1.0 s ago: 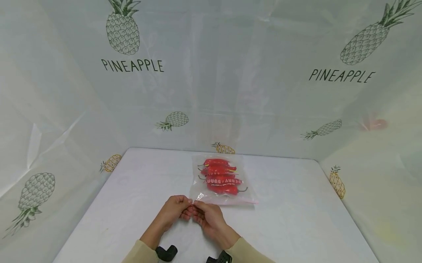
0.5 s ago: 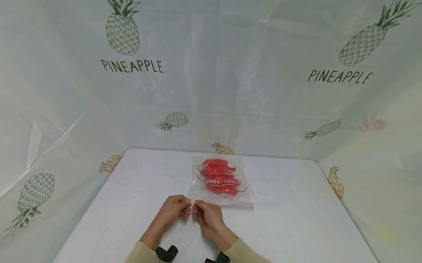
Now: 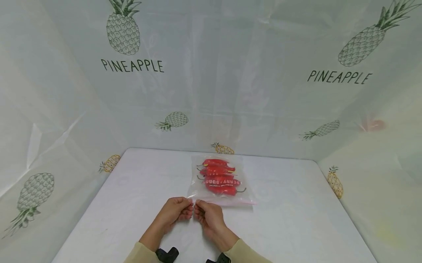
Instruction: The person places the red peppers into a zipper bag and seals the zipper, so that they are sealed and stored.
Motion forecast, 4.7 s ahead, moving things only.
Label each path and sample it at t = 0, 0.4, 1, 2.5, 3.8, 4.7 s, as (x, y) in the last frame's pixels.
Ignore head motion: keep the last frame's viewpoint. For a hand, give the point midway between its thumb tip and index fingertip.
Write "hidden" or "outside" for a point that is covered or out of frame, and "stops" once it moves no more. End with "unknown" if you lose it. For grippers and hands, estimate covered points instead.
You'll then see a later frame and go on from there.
right hand: (195, 204) (194, 204) (198, 201) (205, 200) (221, 201) (233, 202)

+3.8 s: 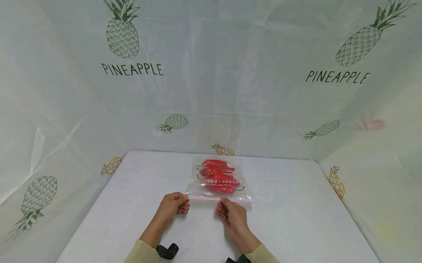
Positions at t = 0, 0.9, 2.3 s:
right hand: (222, 202) (233, 203) (248, 204)

